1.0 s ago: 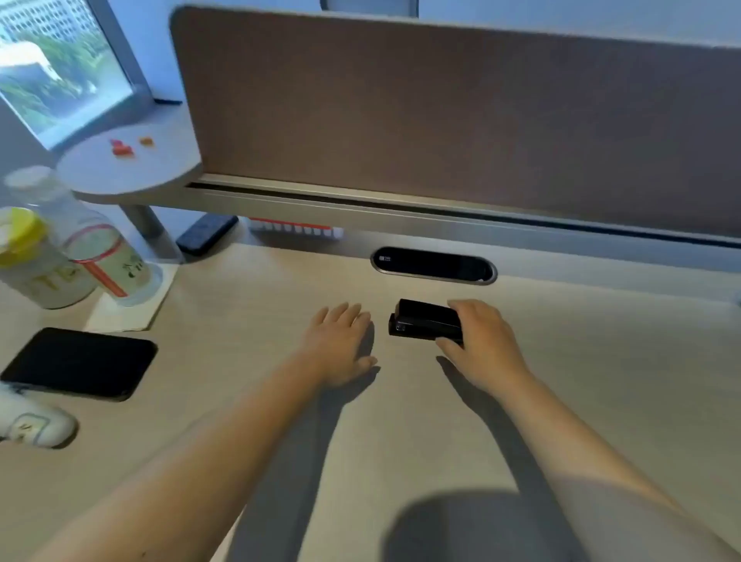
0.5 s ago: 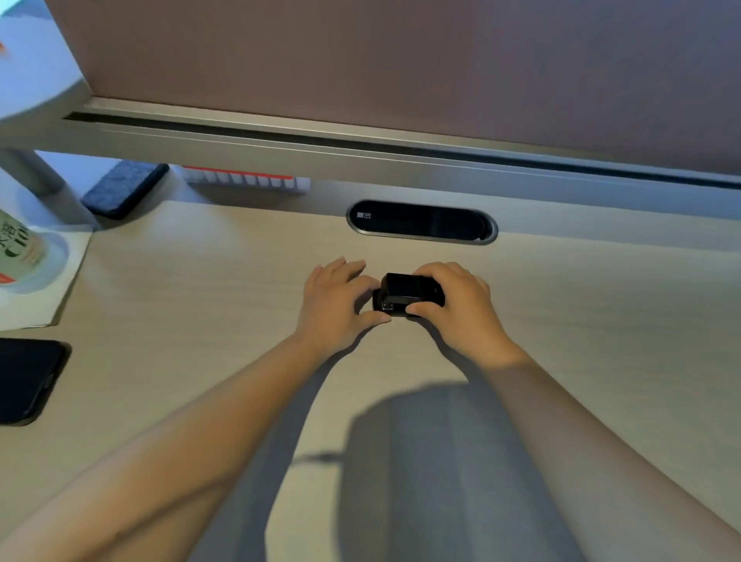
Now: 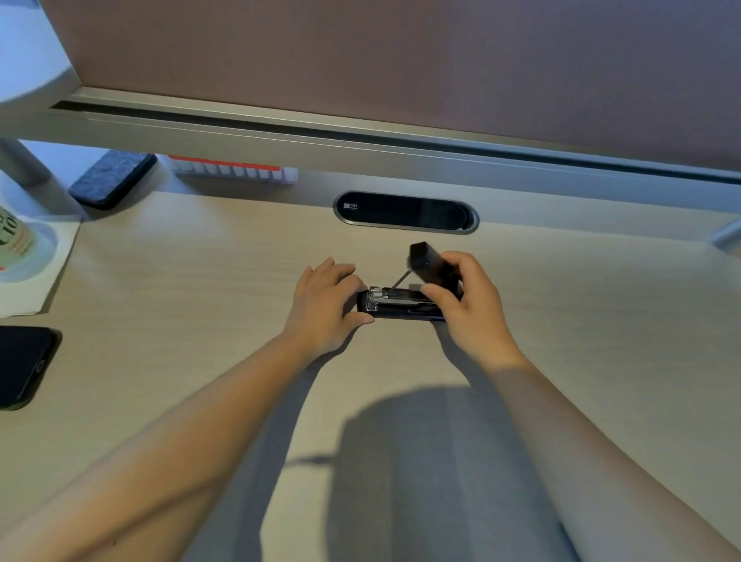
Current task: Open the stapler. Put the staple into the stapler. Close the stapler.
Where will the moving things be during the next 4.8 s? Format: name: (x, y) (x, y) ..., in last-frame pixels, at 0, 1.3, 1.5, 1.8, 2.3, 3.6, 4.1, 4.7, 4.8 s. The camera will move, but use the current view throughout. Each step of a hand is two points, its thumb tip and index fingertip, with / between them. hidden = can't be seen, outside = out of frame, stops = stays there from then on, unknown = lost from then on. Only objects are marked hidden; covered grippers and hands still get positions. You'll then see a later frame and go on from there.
black stapler: (411, 299) (463, 399) (471, 435) (477, 488) outside outside outside outside outside
left hand: (370, 316)/(360, 291) (400, 414)/(385, 389) (404, 452)/(388, 424) (407, 503)/(390, 475) outside outside outside/(347, 538) outside/(358, 549) outside/(362, 551)
right hand: (422, 281)/(424, 259) (533, 520)/(567, 461) (564, 541)/(580, 514) outside/(565, 547) outside outside outside outside outside

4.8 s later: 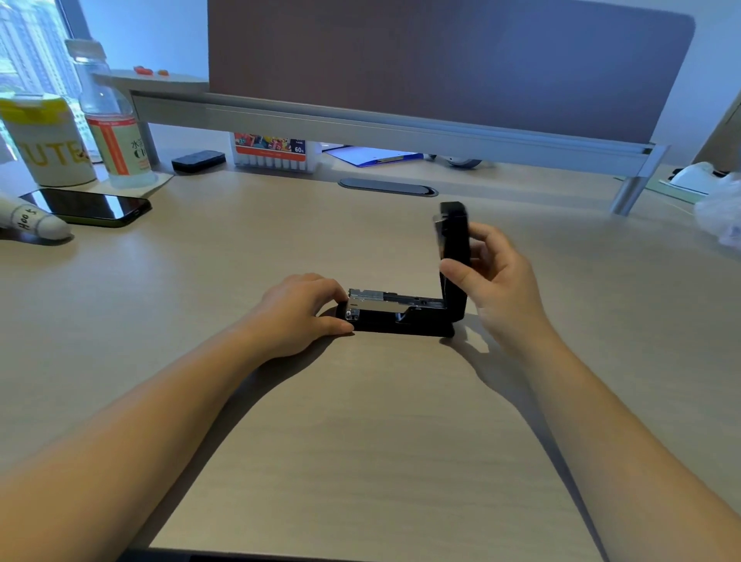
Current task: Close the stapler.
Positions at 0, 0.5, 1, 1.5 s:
black stapler: (415, 309) (402, 299) (410, 304) (411, 303)
left hand: (355, 321)/(349, 296) (368, 317)/(362, 279) (367, 321)/(382, 260) (368, 318)/(361, 287)
right hand: (436, 259)/(442, 227) (390, 296)/(389, 250) (422, 326)/(430, 281) (432, 327)/(451, 309)

